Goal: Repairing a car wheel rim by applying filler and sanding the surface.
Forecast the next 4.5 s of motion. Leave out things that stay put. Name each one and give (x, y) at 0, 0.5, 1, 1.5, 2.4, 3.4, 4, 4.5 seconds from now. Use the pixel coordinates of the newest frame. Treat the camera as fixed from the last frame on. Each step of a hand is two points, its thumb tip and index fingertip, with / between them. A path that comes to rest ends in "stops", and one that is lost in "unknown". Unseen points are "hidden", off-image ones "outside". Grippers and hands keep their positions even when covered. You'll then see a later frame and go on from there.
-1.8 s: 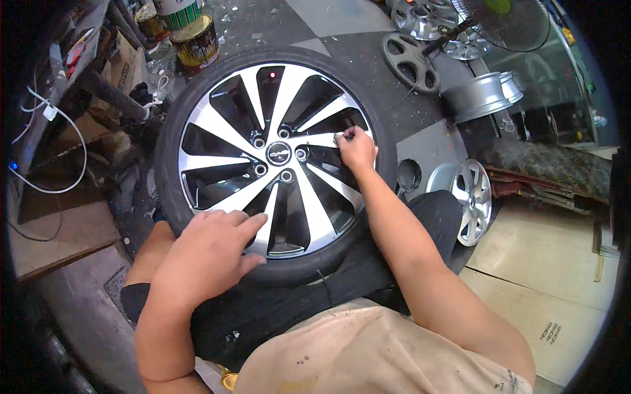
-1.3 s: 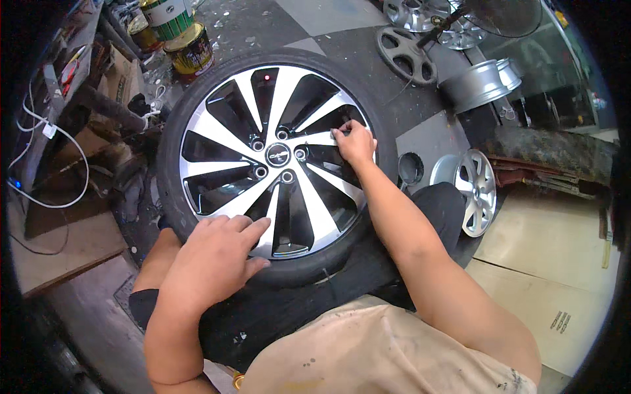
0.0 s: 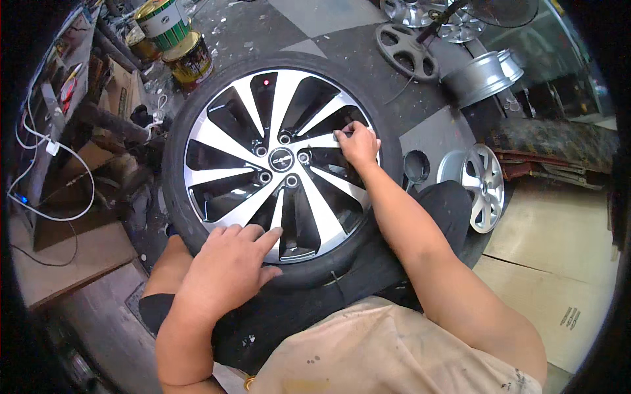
small folded piece of dark sandpaper: (340, 134) (345, 134) (346, 134) (345, 136) (336, 134) (362, 85) (408, 101) (407, 95)
left hand: (274, 273)/(276, 233) (278, 278)/(279, 238) (281, 278)/(279, 241) (282, 280)/(282, 240) (278, 271)/(285, 231) (272, 228)/(273, 199) (359, 160)/(334, 136) (327, 157)/(304, 134)
right hand: (337, 135)/(347, 135) (339, 134)/(350, 134) (340, 133)/(350, 133) (339, 135)/(349, 135) (333, 134)/(343, 135) (357, 82)/(365, 87) (417, 102)/(411, 92) (405, 100)/(407, 98)

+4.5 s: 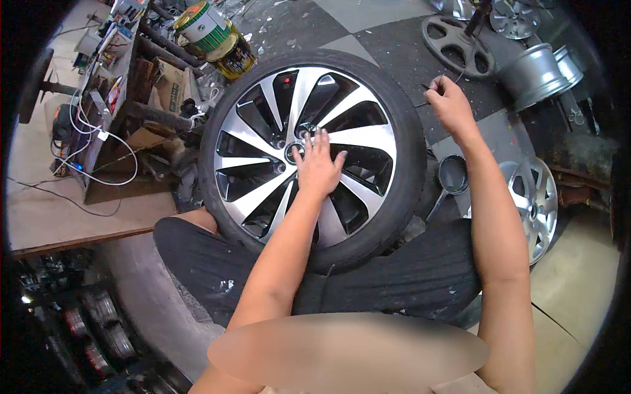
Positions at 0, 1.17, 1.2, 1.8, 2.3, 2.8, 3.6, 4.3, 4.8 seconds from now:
small folded piece of dark sandpaper: (428, 88) (360, 142) (360, 138) (358, 143) (358, 142) (356, 144) stops
left hand: (345, 153)/(324, 129) (339, 158)/(334, 135) stops
right hand: (424, 93)/(430, 91) (361, 159)/(360, 140) (362, 157)/(359, 137) (365, 161)/(359, 138) (361, 158)/(356, 137) stops

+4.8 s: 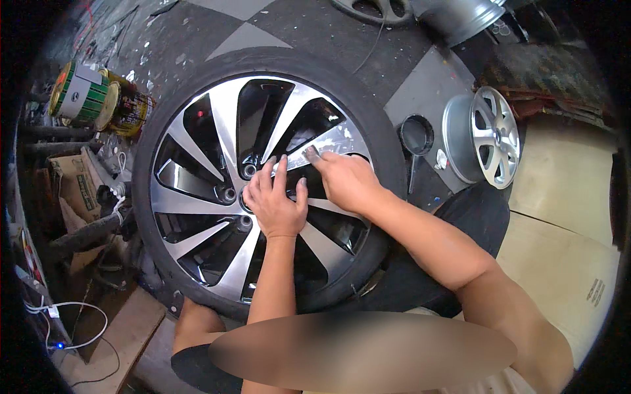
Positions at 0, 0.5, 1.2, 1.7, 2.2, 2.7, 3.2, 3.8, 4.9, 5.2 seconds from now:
small folded piece of dark sandpaper: (312, 155) (311, 153) (317, 154) (321, 150) (310, 114) (427, 99) hidden hidden (397, 127) (390, 139)
left hand: (300, 181)/(283, 157) (301, 182)/(283, 157) (305, 181)/(287, 157) (308, 179)/(290, 156) (309, 175)/(291, 152) (319, 169)/(294, 144) (328, 175)/(307, 147) (306, 178)/(288, 159) (309, 177)/(299, 153) (306, 181)/(295, 157)
right hand: (326, 172)/(310, 148) (328, 171)/(311, 148) (334, 171)/(317, 147) (338, 168)/(319, 142) (332, 130)/(314, 109) (435, 101)/(424, 99) (424, 141)/(423, 140) (421, 145)/(423, 139) (413, 131)/(394, 121) (409, 143)/(383, 134)

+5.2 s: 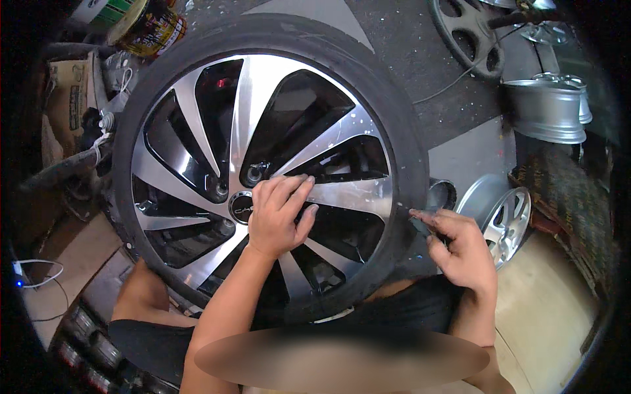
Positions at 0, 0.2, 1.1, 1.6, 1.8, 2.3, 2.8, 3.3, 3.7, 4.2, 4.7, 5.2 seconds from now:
small folded piece of dark sandpaper: (421, 226) (420, 234) (409, 254) (402, 245) (381, 230) (341, 191) (344, 186) (337, 187) stops
left hand: (312, 208)/(313, 180) (314, 214)/(315, 187) (314, 216)/(320, 185) (300, 208)/(299, 185) (299, 204)/(302, 181) (309, 198)/(311, 177) (313, 196)/(314, 178) (310, 196)/(312, 177) stops
right hand: (436, 243)/(418, 214) (434, 250)/(415, 218) (425, 272)/(408, 240) (419, 266)/(402, 237) (395, 253)/(383, 225) (346, 218)/(343, 189) (346, 209)/(343, 183) (341, 209)/(335, 182) stops

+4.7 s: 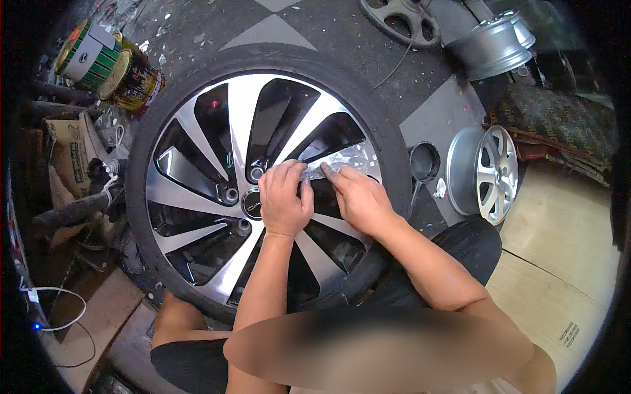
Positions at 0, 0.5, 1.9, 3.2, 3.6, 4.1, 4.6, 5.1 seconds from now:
small folded piece of dark sandpaper: (326, 169) (324, 167) (321, 168) (324, 170) (324, 164) (325, 163) (375, 176) (497, 146)
left hand: (306, 183)/(303, 165) (303, 183)/(302, 165) (303, 183)/(301, 165) (304, 184)/(302, 165) (307, 183)/(303, 165) (307, 183)/(304, 165) (308, 179)/(306, 163) (311, 175)/(301, 150)
right hand: (337, 186)/(324, 163) (335, 184)/(321, 162) (334, 186)/(321, 164) (337, 187)/(322, 163) (339, 186)/(323, 162) (341, 186)/(325, 163) (392, 191)/(370, 170) (504, 168)/(493, 131)

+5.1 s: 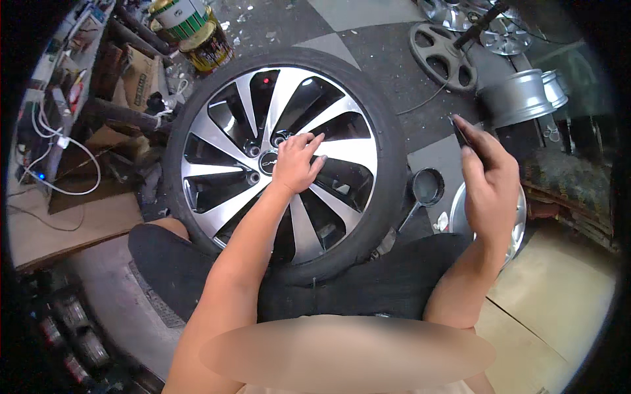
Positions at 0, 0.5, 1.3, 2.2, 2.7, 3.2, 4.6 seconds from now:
small folded piece of dark sandpaper: (457, 131) (453, 125) (434, 109) (337, 127) (326, 134) (321, 132) (411, 151)
left hand: (322, 159)/(319, 137) (387, 188)/(379, 151) (348, 220)/(352, 192) (233, 226)/(225, 180) (234, 225)/(223, 189) (233, 222)/(223, 188) (282, 188)/(288, 157)
right hand: (464, 150)/(455, 120) (456, 139)/(447, 117) (427, 117)/(428, 105) (343, 133)/(347, 131) (328, 136)/(333, 139) (327, 133)/(332, 140) (423, 166)/(428, 155)

